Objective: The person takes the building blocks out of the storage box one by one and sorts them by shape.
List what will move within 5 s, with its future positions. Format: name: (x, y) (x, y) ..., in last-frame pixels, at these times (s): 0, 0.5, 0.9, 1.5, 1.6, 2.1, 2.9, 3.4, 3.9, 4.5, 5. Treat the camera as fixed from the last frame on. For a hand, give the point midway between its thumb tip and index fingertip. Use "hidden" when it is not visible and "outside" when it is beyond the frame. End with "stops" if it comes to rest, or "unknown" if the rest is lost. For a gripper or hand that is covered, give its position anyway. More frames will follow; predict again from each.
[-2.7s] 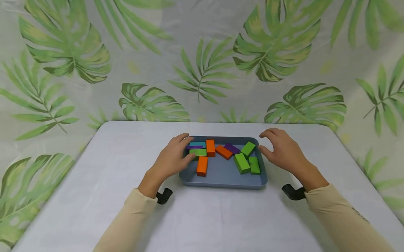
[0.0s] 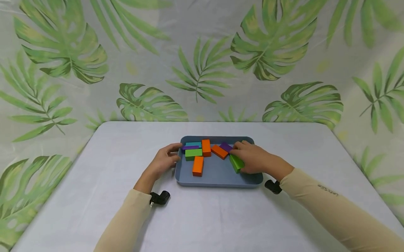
green rectangular block: (237, 163) (236, 162) (235, 158) (259, 141) (265, 140) (279, 140) (267, 146) (262, 146) stops
right hand: (237, 162) (237, 161) (233, 157) (258, 141) (264, 140) (277, 139) (266, 145) (261, 144) (260, 144) (259, 142) (249, 134)

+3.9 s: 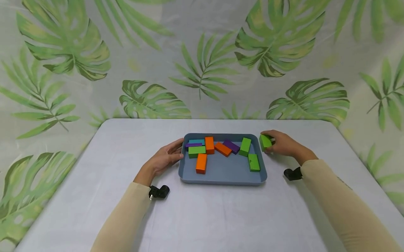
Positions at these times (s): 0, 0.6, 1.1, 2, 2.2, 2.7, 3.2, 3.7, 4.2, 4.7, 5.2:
green rectangular block: (245, 146) (245, 146) (245, 146) (245, 146) (244, 147) (243, 148) (245, 147) (254, 137) (268, 126) (282, 124) (294, 127)
right hand: (264, 142) (263, 140) (253, 132) (247, 148) (245, 147) (242, 148) (243, 146) (254, 136) (268, 127) (282, 123) (293, 126)

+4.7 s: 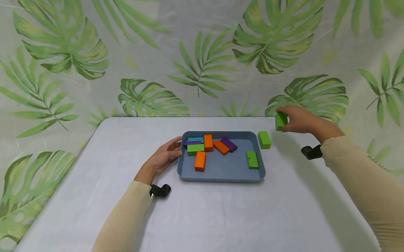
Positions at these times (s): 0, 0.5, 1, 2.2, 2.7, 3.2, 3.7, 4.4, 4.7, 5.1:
green rectangular block: (281, 121) (292, 124) (285, 135) (274, 139) stops
right hand: (280, 121) (292, 123) (284, 134) (273, 139) (270, 139) (269, 138) (271, 132) (233, 134) (210, 145) (201, 155)

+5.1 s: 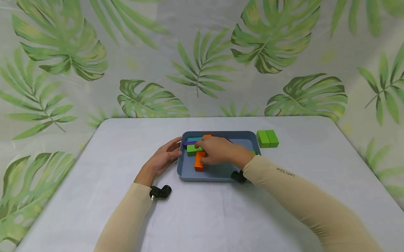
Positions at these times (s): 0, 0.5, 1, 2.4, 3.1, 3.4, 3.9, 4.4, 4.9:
orange rectangular block: (199, 162) (200, 162) (205, 162) (239, 122) (268, 105) (271, 111) (283, 121) (286, 129) (284, 137)
right hand: (201, 155) (202, 162) (206, 162) (240, 122) (268, 105) (271, 113) (282, 121) (286, 130) (285, 135)

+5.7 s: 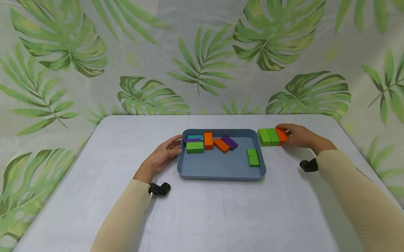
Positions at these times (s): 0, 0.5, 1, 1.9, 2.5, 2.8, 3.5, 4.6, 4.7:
right hand: (281, 137) (280, 132) (239, 124) (212, 134) (209, 140) stops

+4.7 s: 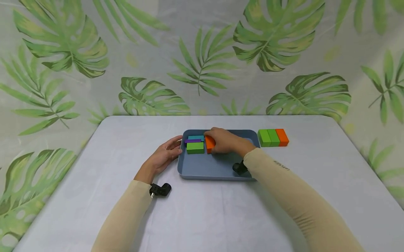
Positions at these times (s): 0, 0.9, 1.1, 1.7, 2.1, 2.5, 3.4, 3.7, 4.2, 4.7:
orange rectangular block: (210, 144) (235, 139) (249, 138) (296, 136) (306, 140) (304, 143) (294, 138) (291, 136) stops
right hand: (209, 143) (235, 138) (248, 138) (294, 137) (304, 140) (303, 142) (293, 137) (291, 135) (290, 135) (280, 124)

